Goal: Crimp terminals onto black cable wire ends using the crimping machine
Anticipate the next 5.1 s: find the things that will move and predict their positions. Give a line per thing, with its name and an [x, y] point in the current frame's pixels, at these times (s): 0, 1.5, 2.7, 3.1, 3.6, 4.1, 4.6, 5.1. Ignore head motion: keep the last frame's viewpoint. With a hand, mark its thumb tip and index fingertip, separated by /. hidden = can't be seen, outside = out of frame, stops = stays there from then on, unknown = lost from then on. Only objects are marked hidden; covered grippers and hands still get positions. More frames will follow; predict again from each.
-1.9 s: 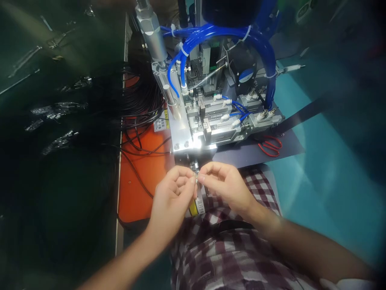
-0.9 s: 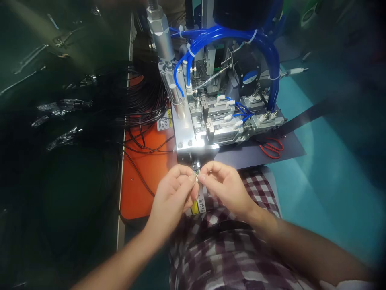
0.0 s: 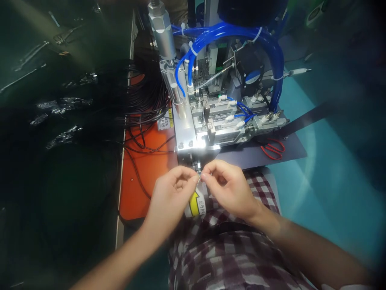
left hand: [199, 178]/[198, 182] [187, 174]/[197, 165] [188, 173]/[196, 165] [187, 173]/[196, 165] [187, 172]/[196, 165] [187, 173]/[196, 165] stops
right hand: [202, 174]/[204, 180] [200, 162]/[205, 170] stops

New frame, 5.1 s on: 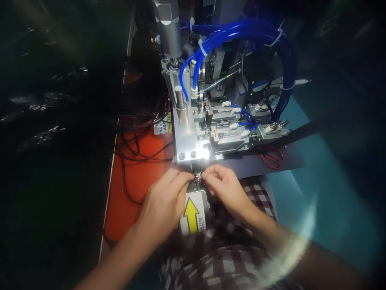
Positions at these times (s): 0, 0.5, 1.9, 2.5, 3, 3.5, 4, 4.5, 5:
black cable with stripped wire ends: [127, 192] [125, 193] [122, 196] [120, 198] [122, 197] [125, 196] [125, 196] [126, 197] [119, 204]

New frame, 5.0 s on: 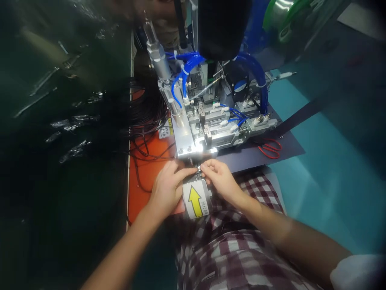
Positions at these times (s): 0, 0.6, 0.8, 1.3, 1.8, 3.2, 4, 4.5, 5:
black cable with stripped wire ends: [139, 183] [139, 160] hidden hidden hidden [151, 160] stops
black cable with stripped wire ends: hidden hidden hidden hidden hidden [139, 204] [145, 201] [145, 204] [146, 200]
left hand: [187, 174]/[197, 170] [165, 180]/[172, 175] [159, 190]/[171, 174] [158, 193]/[172, 178] [156, 158]/[170, 153] [200, 204]/[202, 191] [209, 179]/[212, 173] [207, 179]/[210, 174] [210, 178]/[213, 176]
right hand: [200, 164]/[205, 172] [200, 166]/[206, 171] [199, 166]/[205, 170] [229, 179]/[235, 186] [233, 203]/[240, 214] [215, 188]/[219, 189] [217, 170]/[208, 164] [221, 179]/[210, 177] [212, 175]/[214, 180]

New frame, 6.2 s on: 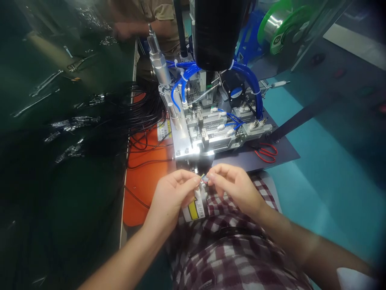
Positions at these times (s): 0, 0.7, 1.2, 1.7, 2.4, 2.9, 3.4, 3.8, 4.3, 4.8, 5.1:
right hand: [205, 177]/[209, 183] [203, 177]/[208, 183] [201, 176]/[204, 180] [201, 176]/[207, 183] [203, 176]/[207, 184] [208, 173]/[209, 177] [204, 175]/[208, 182] [201, 177]/[205, 181] [205, 178]/[207, 181] [209, 183]/[206, 188] [206, 179]/[209, 183]

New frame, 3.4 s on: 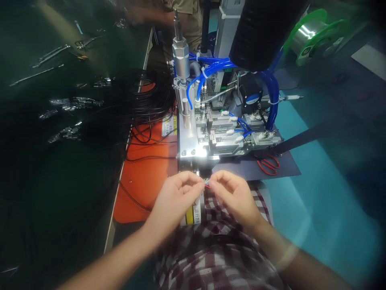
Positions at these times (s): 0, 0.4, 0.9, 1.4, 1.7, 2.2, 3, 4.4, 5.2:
left hand: [207, 183]/[204, 190] [210, 188]/[204, 196] [210, 185]/[202, 193] [209, 185]/[202, 193] [209, 184]/[203, 190] [200, 179]/[198, 188] [200, 177]/[196, 185] [202, 179]/[199, 185] [203, 179]/[198, 187]
right hand: [208, 181]/[211, 188] [206, 182]/[209, 187] [208, 184]/[210, 187] [213, 190]/[209, 194] [209, 185]/[212, 190] [200, 178]/[202, 181] [199, 178]/[201, 181] [200, 179]/[205, 183] [203, 176]/[203, 181]

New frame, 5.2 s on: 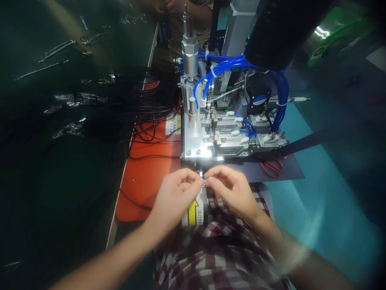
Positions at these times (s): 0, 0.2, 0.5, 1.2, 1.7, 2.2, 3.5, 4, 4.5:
black cable with stripped wire ends: [136, 203] [136, 204] [137, 200] [141, 193] stops
left hand: [208, 180]/[202, 188] [207, 181]/[204, 189] [197, 180]/[202, 181] [190, 179]/[201, 174] stops
right hand: [207, 177]/[207, 181] [206, 179]/[208, 185] [206, 174]/[210, 183] [204, 170]/[206, 177] stops

